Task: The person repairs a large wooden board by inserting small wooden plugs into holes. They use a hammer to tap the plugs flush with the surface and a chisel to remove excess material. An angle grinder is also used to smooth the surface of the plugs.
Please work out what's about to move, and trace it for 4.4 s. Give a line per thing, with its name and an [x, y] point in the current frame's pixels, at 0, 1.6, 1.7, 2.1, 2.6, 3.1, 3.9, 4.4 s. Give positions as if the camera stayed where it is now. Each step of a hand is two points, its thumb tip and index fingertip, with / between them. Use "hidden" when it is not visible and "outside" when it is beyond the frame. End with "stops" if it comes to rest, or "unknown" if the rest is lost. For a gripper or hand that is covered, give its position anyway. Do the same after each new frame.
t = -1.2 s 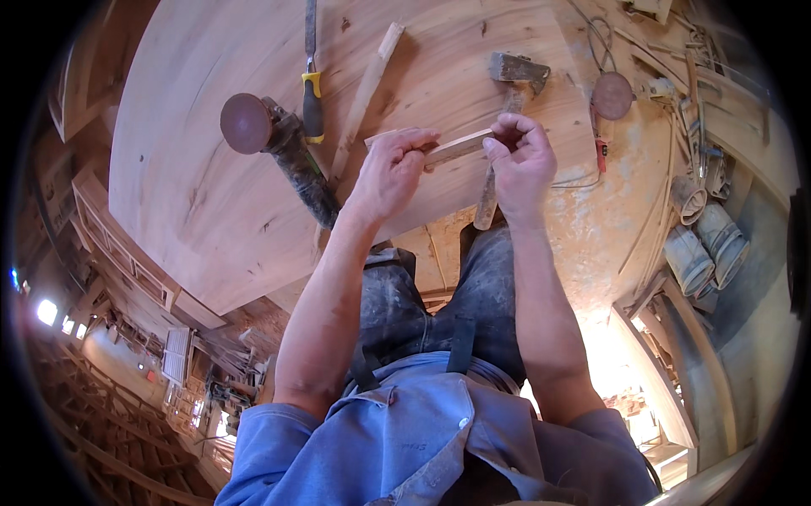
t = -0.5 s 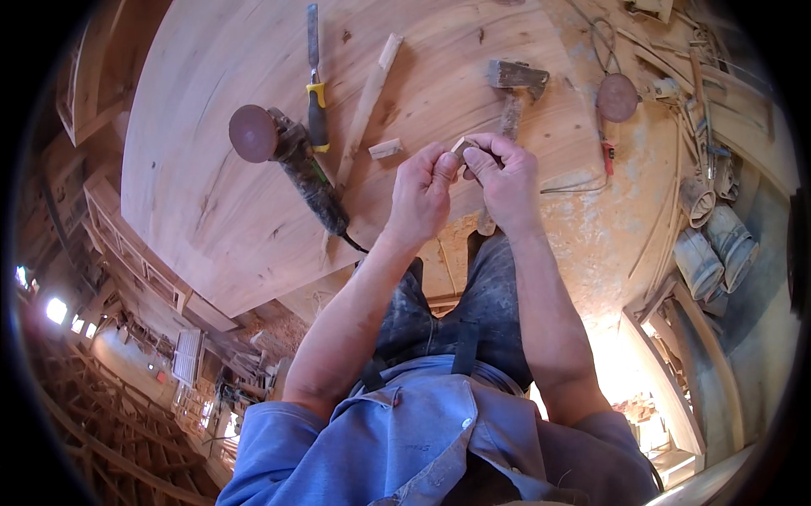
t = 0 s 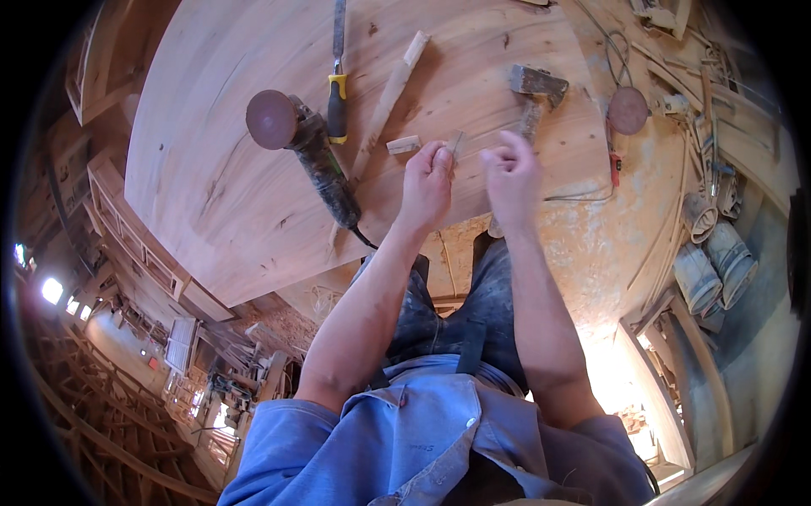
chisel with yellow and black handle: [337, 78] [429, 112] [427, 114] [407, 192] [419, 195] [449, 194] [448, 196] [404, 151]
hatchet-style hammer with wooden handle: [530, 119] [529, 136] [530, 137] [569, 182] [563, 222] [569, 252] [443, 392] [527, 207]
left hand: [449, 146]/[458, 161] [446, 166]/[416, 128] [443, 168]/[412, 129] [366, 242]/[359, 213] [377, 236]/[368, 211] [450, 192]/[446, 190] [467, 175]/[463, 182] [384, 133]/[367, 127]
right hand: [487, 152]/[500, 139] [498, 165]/[505, 163] [498, 166]/[505, 163] [535, 224]/[544, 224] [530, 255]/[536, 256] [531, 267]/[543, 259] [505, 355]/[513, 336] [506, 262]/[519, 248]

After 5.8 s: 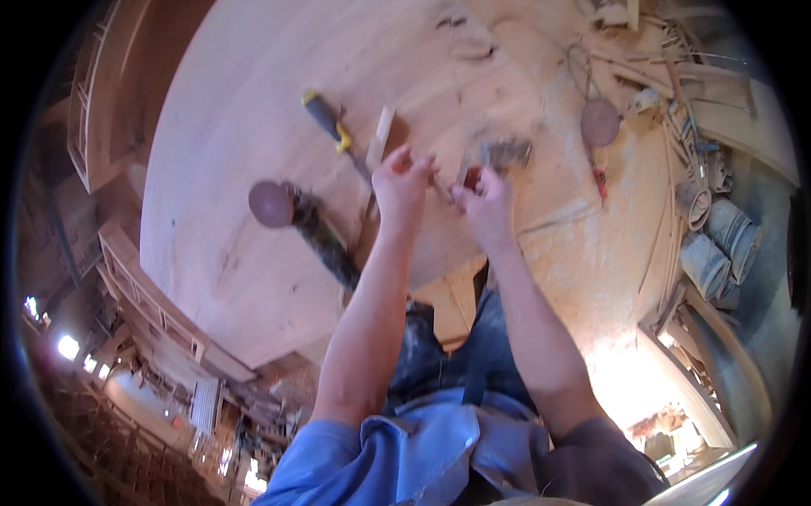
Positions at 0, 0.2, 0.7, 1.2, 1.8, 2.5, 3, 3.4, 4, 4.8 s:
small thin wooden plug strip: [464, 171] [507, 138] [441, 46] [449, 32] [438, 135] [337, 243] [341, 242] [360, 216] [365, 192] [293, 185]
black angle grinder with sanding disc: [305, 221] [305, 221] [305, 221] [305, 221] [305, 221] [305, 221] [305, 221] [304, 222] [311, 212] [317, 204]
left hand: [421, 157]/[409, 144] [405, 131]/[388, 117] [444, 61]/[438, 66] [436, 49]/[442, 39] [434, 140]/[442, 152] [334, 246]/[353, 240] [348, 253]/[360, 250] [324, 227]/[311, 226] [337, 203]/[311, 211] [340, 196]/[315, 212]
right hand: [455, 189]/[455, 178] [498, 155]/[503, 148] [486, 112]/[502, 90] [510, 128]/[526, 107] [520, 127]/[533, 107] [350, 267]/[350, 259] [351, 271]/[353, 268] [365, 231]/[361, 236] [370, 211]/[363, 212] [322, 188]/[311, 182]

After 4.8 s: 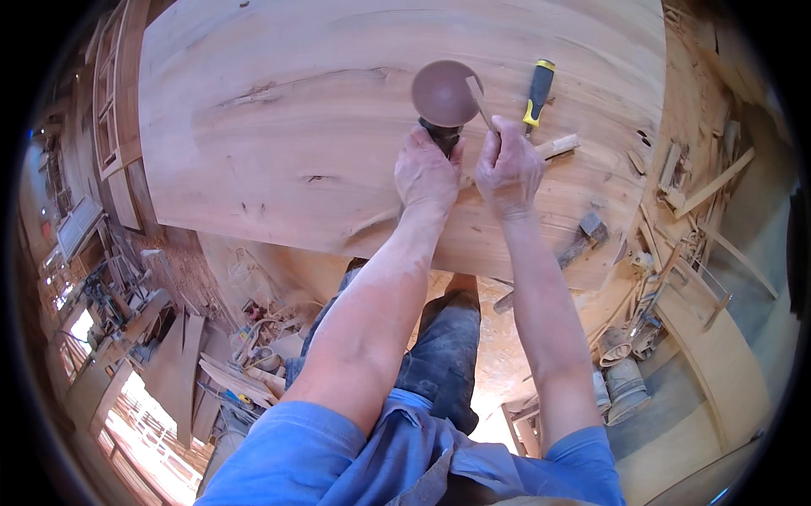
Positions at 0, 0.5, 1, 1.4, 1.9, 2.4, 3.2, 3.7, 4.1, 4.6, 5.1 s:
small thin wooden plug strip: [482, 105] [488, 107] [518, 149] [509, 146] [505, 121] [480, 107] [484, 105] [476, 104] [479, 104] [488, 113] [484, 106]
right hand: [491, 132]/[496, 120] [500, 137]/[497, 121] [521, 171]/[510, 168] [516, 166]/[503, 152] [511, 145]/[507, 133] [494, 134]/[490, 116] [496, 136]/[494, 110] [494, 132]/[484, 102] [493, 133]/[484, 104] [498, 140]/[496, 118] [497, 134]/[496, 108]

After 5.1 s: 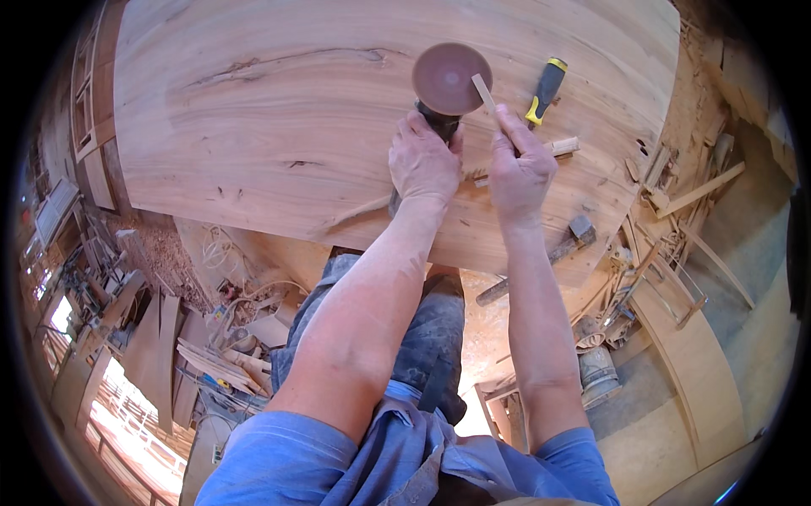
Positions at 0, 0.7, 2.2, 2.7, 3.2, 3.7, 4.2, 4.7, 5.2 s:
small thin wooden plug strip: [488, 101] [488, 93] [487, 97] [482, 85] [482, 104] [515, 153] [546, 177] [630, 141] [627, 136]
right hand: [499, 132]/[500, 106] [496, 124]/[498, 99] [501, 126]/[495, 103] [491, 123]/[493, 95] [490, 147]/[480, 118] [527, 181]/[515, 159] [545, 204]/[536, 198] [591, 230]/[592, 228] [587, 232]/[593, 229]

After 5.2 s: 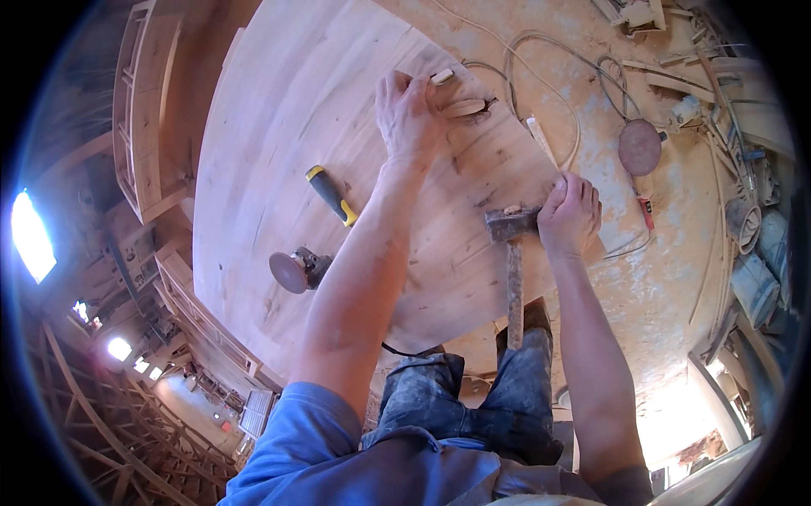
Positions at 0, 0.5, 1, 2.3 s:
small thin wooden plug strip: [438, 78] [441, 77] [439, 78] [390, 373]
left hand: [426, 92]/[430, 86] [430, 92]/[431, 86] [430, 86]/[429, 82] [387, 378]/[387, 375]
right hand: [559, 186]/[565, 173] [560, 187]/[565, 172] [558, 187]/[564, 173] [600, 324]/[596, 322]

